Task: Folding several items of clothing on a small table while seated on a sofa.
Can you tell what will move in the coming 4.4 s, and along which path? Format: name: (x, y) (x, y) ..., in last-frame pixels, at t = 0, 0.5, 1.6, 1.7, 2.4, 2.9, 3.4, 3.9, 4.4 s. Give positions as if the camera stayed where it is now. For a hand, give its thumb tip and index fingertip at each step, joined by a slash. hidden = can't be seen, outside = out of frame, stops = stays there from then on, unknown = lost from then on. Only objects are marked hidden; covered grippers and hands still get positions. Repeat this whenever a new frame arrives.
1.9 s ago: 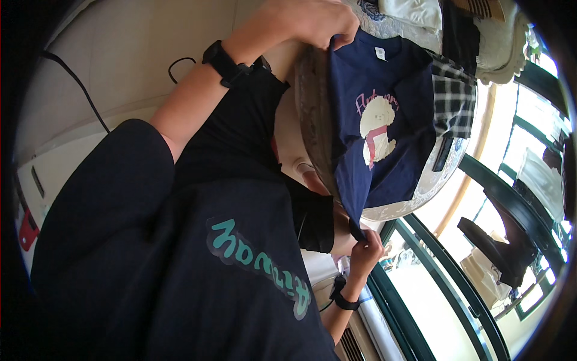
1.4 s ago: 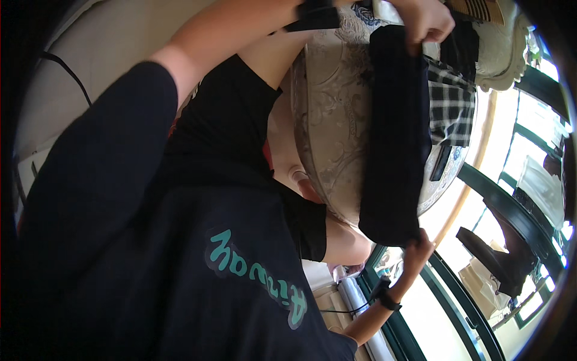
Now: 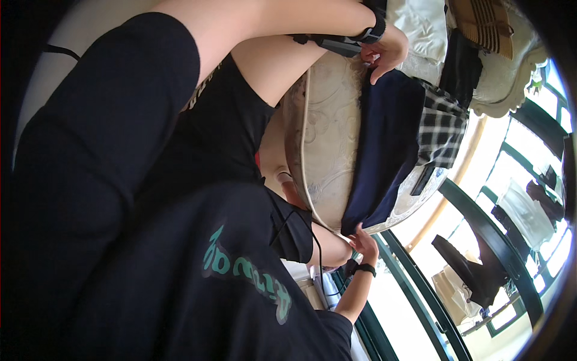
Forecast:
navy T-shirt with bear print: (385, 144) (379, 148) (374, 157) (373, 158) (380, 162) (379, 180) (371, 182) (367, 183) (371, 188)
left hand: (376, 83)/(370, 65) (361, 83)/(351, 71) (382, 120)/(385, 116) (382, 123)/(385, 120) (365, 194)/(376, 193) (361, 206)/(381, 202) (355, 155)/(364, 144) (337, 153)/(345, 147) (351, 170)/(357, 171)
right hand: (358, 222)/(355, 231) (349, 227)/(348, 234) (384, 90)/(397, 96) (383, 89)/(398, 97) (413, 144)/(416, 153) (409, 181)/(411, 182) (404, 166)/(406, 164) (395, 171)/(396, 170) (399, 162)/(398, 167)

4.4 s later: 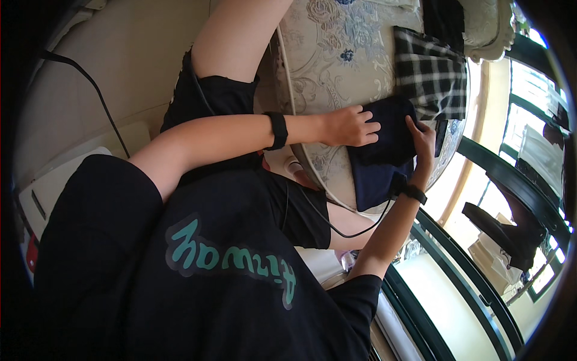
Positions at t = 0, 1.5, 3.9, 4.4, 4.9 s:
navy T-shirt with bear print: (383, 152) (372, 158) (353, 101) (350, 103) (344, 100)
left hand: (356, 134)/(362, 134) (325, 145)/(361, 146) (315, 154)/(330, 149) (320, 92)/(316, 61) (317, 79)/(307, 61)
right hand: (407, 118)/(409, 126) (379, 112)/(387, 90) (383, 127)/(384, 124) (369, 122)/(364, 140) (357, 121)/(344, 142)

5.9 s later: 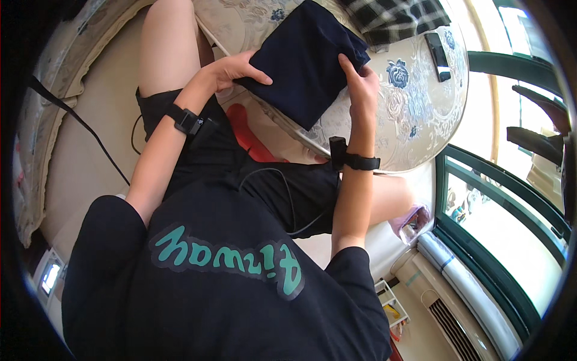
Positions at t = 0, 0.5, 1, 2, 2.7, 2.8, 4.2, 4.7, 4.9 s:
navy T-shirt with bear print: (304, 63) (312, 67) (325, 65) (303, 72) (287, 9) (289, 11) (288, 43) (350, 45) (415, 20)
left hand: (271, 82)/(277, 61) (284, 69)/(278, 35) (312, 28)/(325, 18) (265, 81)/(282, 83) (236, 18)/(263, 13) outside (257, 31)/(268, 18) (314, 50)/(316, 32) (345, 35)/(347, 13)
right hand: (343, 57)/(345, 67) (354, 51)/(350, 49) (356, 55)/(360, 39) (343, 60)/(353, 48) (360, 70)/(323, 49) (362, 69)/(326, 48) (335, 63)/(339, 55) (396, 53)/(405, 44) (453, 10)/(460, 6)

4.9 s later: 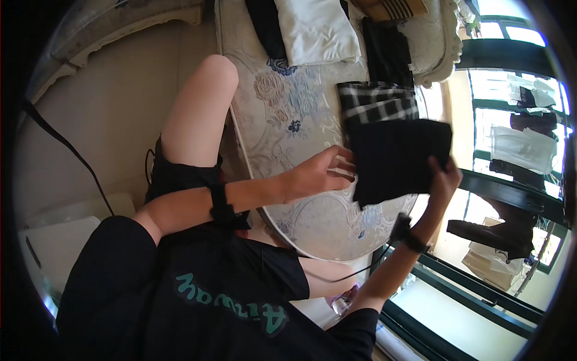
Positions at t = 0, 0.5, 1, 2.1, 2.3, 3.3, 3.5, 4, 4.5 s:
navy T-shirt with bear print: (397, 160) (391, 117) stops
white shirt: (317, 32) (317, 32) (317, 32) (310, 218) (323, 239) (319, 177) (319, 176) (320, 178) (284, 197)
left hand: (346, 184)/(353, 159) (265, 104)/(271, 97) (212, 104)/(212, 66) (295, 203)/(275, 163) (314, 204)/(317, 201) (284, 201)/(289, 169) (280, 204)/(287, 170) (284, 193)/(292, 168) (263, 174)/(276, 167)
right hand: (430, 158)/(438, 153) (379, 130)/(392, 122) (330, 90)/(341, 73) (350, 230)/(351, 224) (358, 266)/(360, 264) (333, 209)/(348, 205) (332, 205)/(347, 206) (346, 203)/(352, 205) (295, 257)/(290, 255)

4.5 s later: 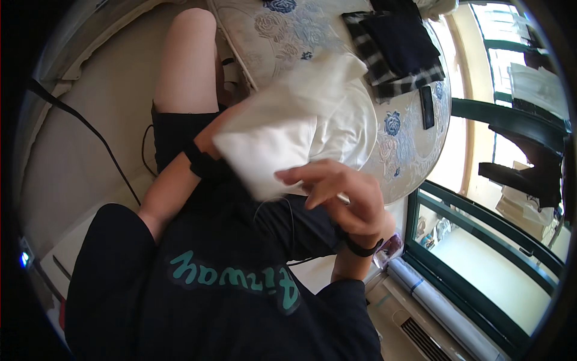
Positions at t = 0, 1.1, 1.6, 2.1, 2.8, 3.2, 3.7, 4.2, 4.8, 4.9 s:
white shirt: (305, 126) (315, 115) (354, 129) (364, 130) (365, 129) (364, 123) (355, 119) (332, 123) (349, 111) (350, 112)
left hand: (278, 106)/(291, 100) (271, 81)/(285, 63) (302, 75)/(310, 69) (314, 152)/(329, 143) (312, 130)/(318, 129) (306, 105)/(310, 103) (306, 135)/(315, 124) (321, 105)/(329, 100) (300, 69)/(313, 78) (301, 71)/(316, 81)
right hand: (329, 182)/(322, 179) (441, 181)/(436, 170) (416, 179)/(415, 173) (384, 201)/(391, 197) (381, 215)/(380, 202) (385, 210)/(382, 201) (376, 127)/(374, 143) (341, 93)/(353, 80) (294, 119)/(313, 100) (302, 115)/(313, 106)

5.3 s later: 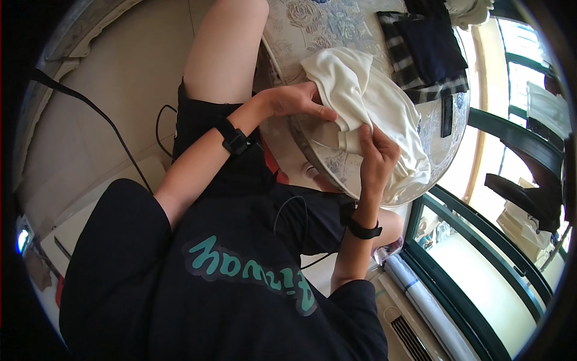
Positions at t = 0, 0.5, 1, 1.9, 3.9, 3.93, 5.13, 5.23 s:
white shirt: (371, 113) (371, 114) (375, 114) (374, 111) (350, 144) (349, 146) (358, 114) (350, 111)
left hand: (337, 117)/(346, 98) (339, 113)/(347, 104) (338, 124)/(348, 103) (331, 117)/(344, 105) (272, 176)/(278, 166) (273, 175)/(278, 163) (288, 12)/outside (297, 37)/outside
right hand: (365, 126)/(368, 118) (372, 134)/(371, 125) (378, 136)/(373, 128) (380, 133)/(397, 117) (393, 139)/(405, 133) (392, 141)/(404, 136) (376, 188)/(379, 190) (371, 192)/(369, 203)

